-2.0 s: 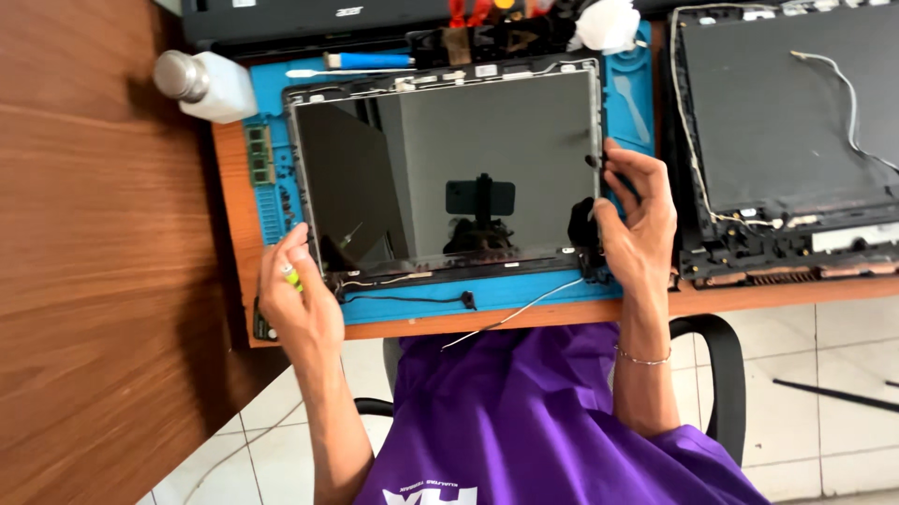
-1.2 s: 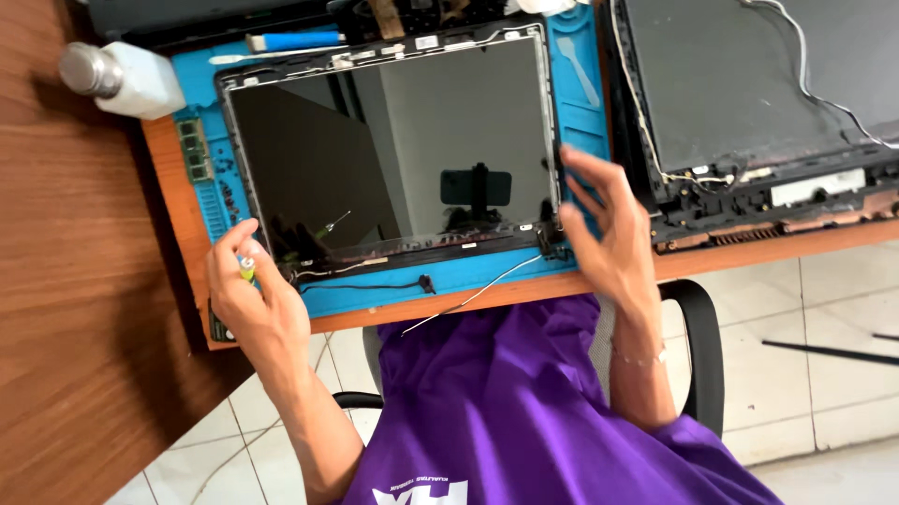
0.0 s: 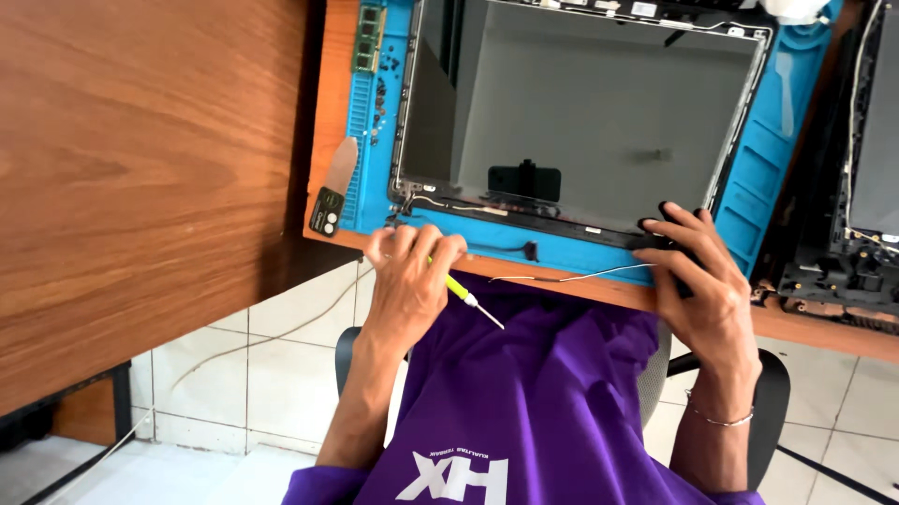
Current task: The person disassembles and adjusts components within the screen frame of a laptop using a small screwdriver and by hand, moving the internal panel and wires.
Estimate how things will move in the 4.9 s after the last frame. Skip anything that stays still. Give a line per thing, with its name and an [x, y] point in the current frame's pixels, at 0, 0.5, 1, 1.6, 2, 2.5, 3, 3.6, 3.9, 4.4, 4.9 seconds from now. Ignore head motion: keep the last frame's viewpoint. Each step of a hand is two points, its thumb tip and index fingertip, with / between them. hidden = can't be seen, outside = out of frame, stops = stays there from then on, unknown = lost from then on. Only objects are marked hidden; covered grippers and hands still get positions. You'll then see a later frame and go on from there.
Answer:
small yellow-green screwdriver: [466, 296] [474, 293] [460, 308] [370, 292] [373, 274] [391, 275] [557, 228] [644, 229] [653, 234] [661, 241] hidden
left hand: [454, 250]/[460, 247] [484, 244]/[487, 229] [451, 268]/[464, 272] [385, 243]/[372, 237] [395, 238]/[370, 226] [417, 236]/[386, 207] [559, 241]/[549, 215] [633, 237]/[628, 224] [641, 239]/[633, 231] [636, 241]/[644, 235] [665, 259]/[660, 258]
right hand: [655, 258]/[640, 248] [672, 267]/[664, 265] [663, 273]/[662, 266] [575, 268]/[574, 249] [468, 248]/[453, 222] [494, 252]/[480, 232] [699, 250]/[691, 229] [663, 295]/[679, 261] [655, 288]/[664, 263] [662, 281]/[672, 260] [672, 304]/[685, 264]

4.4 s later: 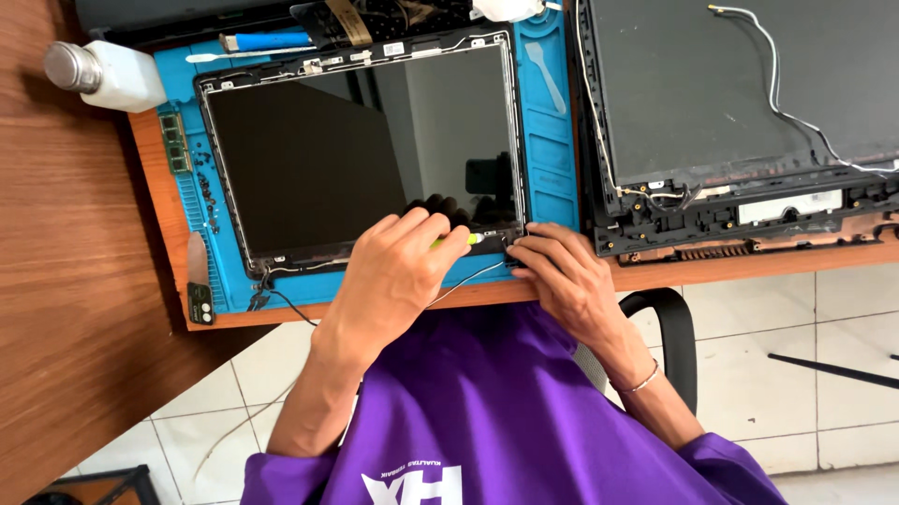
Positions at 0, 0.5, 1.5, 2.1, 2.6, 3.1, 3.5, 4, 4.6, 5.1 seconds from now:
left hand: [451, 247]/[454, 240] [479, 256]/[474, 256] [514, 271]/[499, 265] [520, 251]/[517, 241] [512, 254]/[511, 246] [511, 249]/[505, 238] [503, 244]/[495, 238] [512, 244]/[508, 230] [506, 241]/[503, 238] [507, 249]/[504, 246]
right hand: [518, 265]/[513, 245] [530, 284]/[522, 245] [536, 276]/[532, 247] [543, 276]/[542, 257] [545, 278]/[544, 259] [539, 275]/[539, 256] stops

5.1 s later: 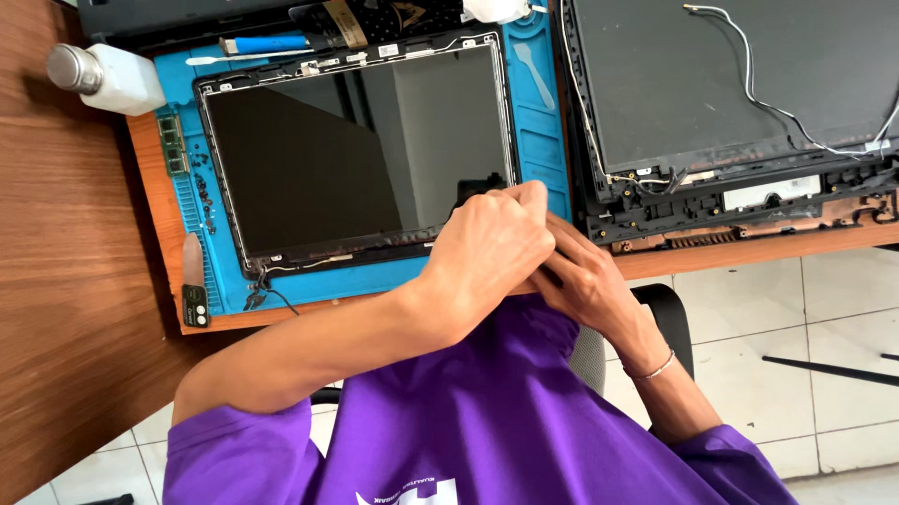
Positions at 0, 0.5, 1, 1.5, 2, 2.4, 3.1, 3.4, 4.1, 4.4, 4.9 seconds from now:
small yellow-green screwdriver: hidden hidden hidden [461, 230] [467, 227] [456, 224] [421, 240] [403, 238] [364, 251] [341, 254] [302, 248]
left hand: [498, 238]/[495, 234] [489, 233]/[487, 231] [476, 227]/[476, 223] [452, 235]/[433, 234] [463, 231]/[439, 236] [447, 234]/[435, 224] [411, 246]/[404, 236] [398, 246]/[386, 237] [385, 259]/[382, 252] [358, 261]/[359, 260] [316, 257]/[326, 255]
right hand: [529, 266]/[531, 241] [526, 266]/[527, 236] [524, 263]/[519, 235] [518, 270]/[518, 229] [517, 266]/[514, 232] [515, 259]/[518, 221] [483, 241]/[480, 226] [474, 240]/[472, 228] [393, 258]/[389, 246] [381, 265]/[367, 251] [354, 284]/[324, 253]

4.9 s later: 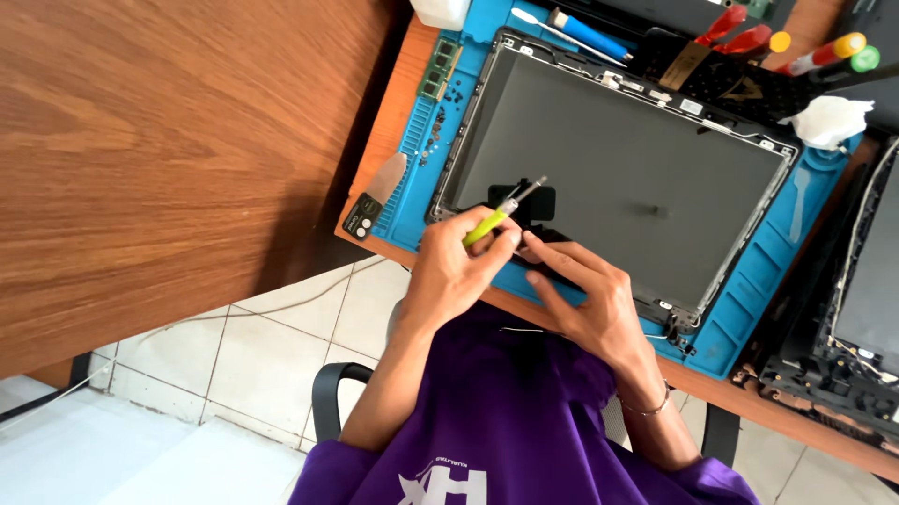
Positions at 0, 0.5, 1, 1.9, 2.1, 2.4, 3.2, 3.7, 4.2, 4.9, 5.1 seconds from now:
laptop screen assembly: [607, 177] [607, 177] [607, 177] [607, 177] [607, 177] [607, 177] [607, 178] [609, 194] [608, 203] stops
small yellow-green screwdriver: [500, 215] [426, 92] [407, 112] [418, 155] [416, 168] [415, 167] [402, 199] [395, 204] [396, 205] [385, 201] [388, 203]
left hand: [513, 233]/[513, 232] [433, 103]/[424, 112] [411, 123]/[401, 130] [421, 161]/[415, 157] [420, 171]/[418, 166] [417, 170]/[415, 163] [416, 191]/[428, 188] [416, 195]/[431, 208] [414, 195]/[428, 215] stops
right hand: [530, 277]/[526, 235] [615, 248]/[625, 214] [612, 249]/[622, 216] [612, 248]/[620, 217] [612, 248]/[619, 217] [614, 248]/[621, 217] [712, 259]/[775, 221] [725, 268]/[782, 239] [723, 270]/[777, 244] stops

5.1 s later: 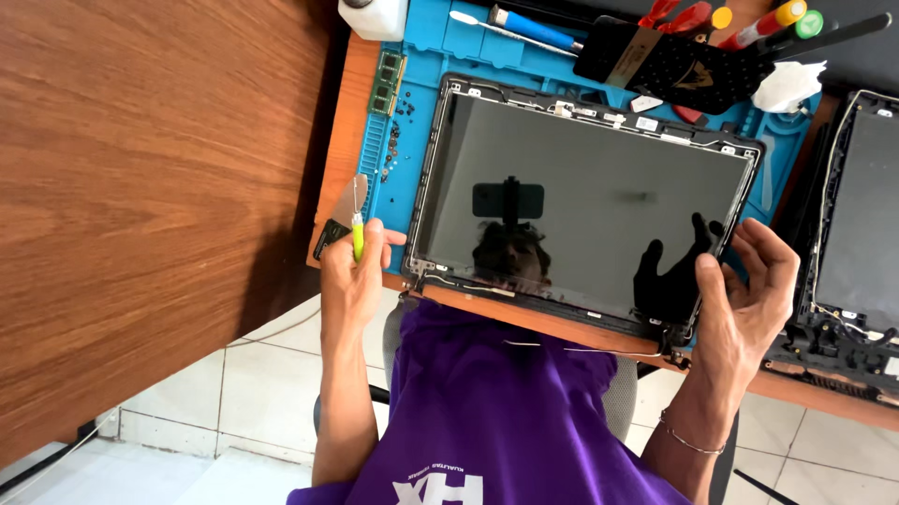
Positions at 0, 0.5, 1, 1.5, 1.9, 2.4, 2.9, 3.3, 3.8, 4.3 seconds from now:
laptop screen assembly: [577, 206] [572, 214] [570, 223] [576, 214] stops
small yellow-green screwdriver: [358, 229] [363, 225] [369, 175] [453, 63] [483, 52] [469, 52] [576, 76] [498, 46] [525, 75] [525, 84]
left hand: [376, 220]/[401, 241] [377, 220]/[397, 245] [390, 170]/[390, 177] [468, 74]/[459, 66] [480, 59]/[461, 72] [479, 61]/[464, 61] [584, 87]/[572, 84] [512, 62]/[508, 51] [505, 83]/[490, 79] [503, 88]/[492, 79]
right hand: [701, 258]/[749, 226] [694, 264]/[739, 232] [687, 259]/[731, 231] [657, 217]/[689, 173] [644, 185]/[666, 136] stops

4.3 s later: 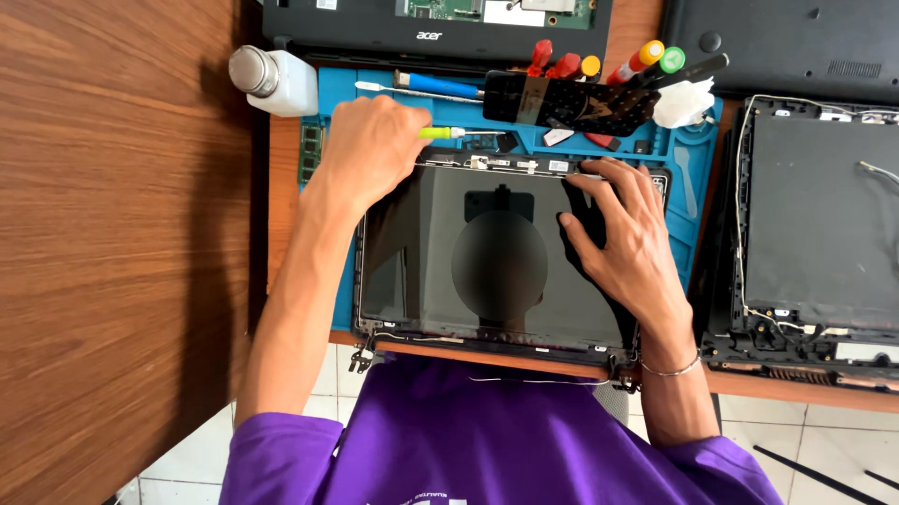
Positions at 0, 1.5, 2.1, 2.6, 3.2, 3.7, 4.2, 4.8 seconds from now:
laptop screen assembly: [506, 257] [508, 264] [511, 271] stops
small yellow-green screwdriver: [448, 133] [342, 174] [384, 158] [437, 140] [479, 141] [419, 151] [438, 142] [489, 125]
left hand: [428, 141]/[416, 134] [374, 183]/[350, 201] [400, 161]/[388, 153] [435, 150]/[423, 145] [483, 148]/[481, 140] [423, 161]/[423, 151] [421, 153]/[413, 143] [490, 134]/[494, 125]
right hand: [565, 220]/[574, 176] [567, 221]/[580, 180] [571, 223]/[581, 184] [572, 226]/[584, 188] stops

